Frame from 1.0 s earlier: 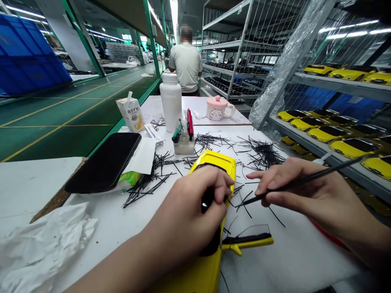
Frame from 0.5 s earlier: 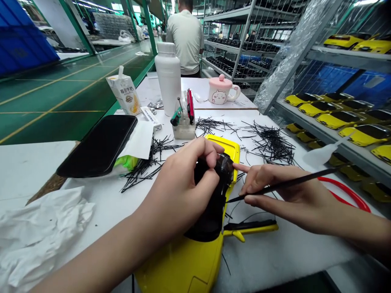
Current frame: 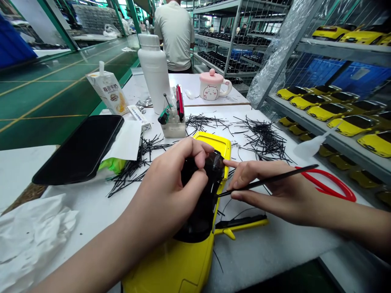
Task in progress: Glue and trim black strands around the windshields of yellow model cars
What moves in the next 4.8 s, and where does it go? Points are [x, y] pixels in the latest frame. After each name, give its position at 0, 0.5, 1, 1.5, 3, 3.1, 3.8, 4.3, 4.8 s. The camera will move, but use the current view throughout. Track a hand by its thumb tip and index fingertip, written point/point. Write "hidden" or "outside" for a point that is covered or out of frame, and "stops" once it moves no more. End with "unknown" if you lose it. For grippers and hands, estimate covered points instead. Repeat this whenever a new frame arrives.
yellow model car: [189, 216] [190, 214] [189, 215] [190, 215] [190, 218] [190, 218] [187, 221] [195, 200] [187, 219]
black tweezers: [268, 181] [262, 174] [261, 170] [259, 172] [255, 166] [254, 166] [261, 175] stops
thin metal glue needle: [169, 105] [169, 105] [169, 105] [169, 105] [169, 105] [169, 105] hidden hidden [260, 126]
left hand: [202, 167]/[199, 173] [202, 169]/[199, 174] [203, 169]/[201, 176] [204, 169]/[201, 175] [204, 171]/[203, 177] [203, 172]/[203, 177] [200, 182]/[202, 186] [218, 197]/[214, 185] [207, 181]/[216, 174]
right hand: [232, 201]/[238, 201] [229, 196]/[233, 195] [231, 193]/[233, 191] [227, 192]/[231, 193] [225, 188]/[232, 191] [223, 190]/[229, 192] [244, 162]/[251, 163] [164, 88]/[170, 95] [265, 102]/[273, 119]

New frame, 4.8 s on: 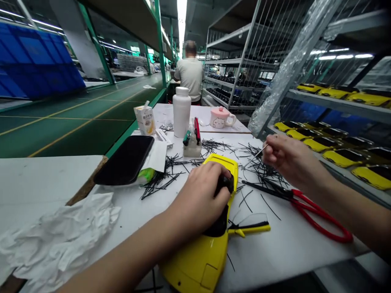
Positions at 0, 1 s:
yellow model car: [208, 218] [211, 198]
thin metal glue needle: [261, 151] [260, 115]
left hand: [223, 189]/[230, 184] [249, 252]/[243, 186]
right hand: [263, 136]/[270, 147] [260, 110]/[272, 121]

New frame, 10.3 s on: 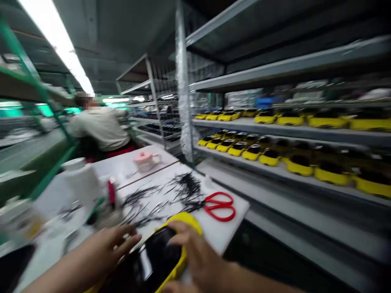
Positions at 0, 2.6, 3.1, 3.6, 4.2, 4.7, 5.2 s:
yellow model car: [150, 260] hidden hidden [146, 269] [164, 274] [164, 277] [160, 276]
black tweezers: hidden hidden hidden hidden [199, 214] [206, 229] [185, 285]

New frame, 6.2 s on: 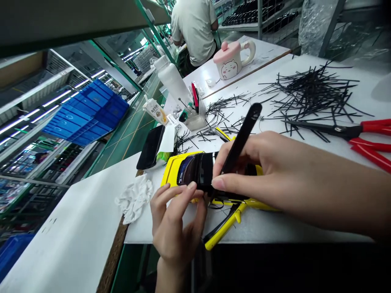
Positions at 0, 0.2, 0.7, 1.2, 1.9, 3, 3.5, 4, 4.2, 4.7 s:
yellow model car: [217, 179] [222, 179] [210, 184] [190, 182] [185, 185] [186, 180] [187, 180] [189, 179] [194, 181] [189, 180]
black tweezers: [235, 151] [325, 87] [302, 153] [302, 153] [302, 153] [302, 153] [302, 153] [302, 153] [302, 153] hidden
thin black strand: hidden hidden hidden hidden hidden hidden hidden [243, 117] [217, 139] [207, 162]
left hand: [195, 198]/[194, 188] [189, 198]/[196, 194] [204, 181]/[200, 188] [202, 169]/[197, 170] [200, 170]/[199, 170] [211, 174]/[207, 177] unknown
right hand: [211, 183]/[213, 195] [253, 138]/[259, 153] [293, 139]/[308, 145] [249, 115]/[256, 113] [253, 112]/[260, 110] [251, 114]/[258, 115] [251, 118]/[258, 118] [237, 121]/[249, 122] [202, 135]/[230, 140] [197, 158]/[216, 165]

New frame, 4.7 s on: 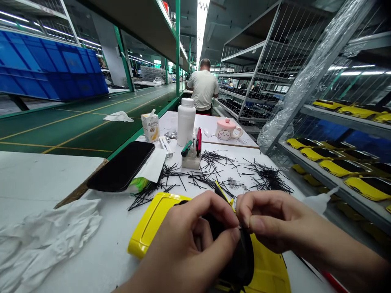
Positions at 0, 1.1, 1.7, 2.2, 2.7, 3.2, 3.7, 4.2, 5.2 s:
yellow model car: [209, 243] [209, 244] [209, 244] [210, 244] [214, 250] [241, 257] [234, 256] [224, 257] [205, 245]
thin black strand: [240, 227] [242, 230] [243, 232] [243, 231] [240, 231] [252, 279] hidden hidden hidden
left hand: [238, 224]/[233, 231] [242, 236]/[237, 235] [243, 236]/[236, 237] [240, 239]/[236, 239] [237, 234]/[237, 236] [212, 262]/[222, 287] [210, 279]/outside [199, 272]/outside [196, 269]/[198, 260]
right hand: [242, 223]/[242, 232] [240, 226]/[240, 235] [240, 225]/[237, 236] [238, 227]/[239, 237] [251, 228]/[242, 239] [294, 292]/outside unknown

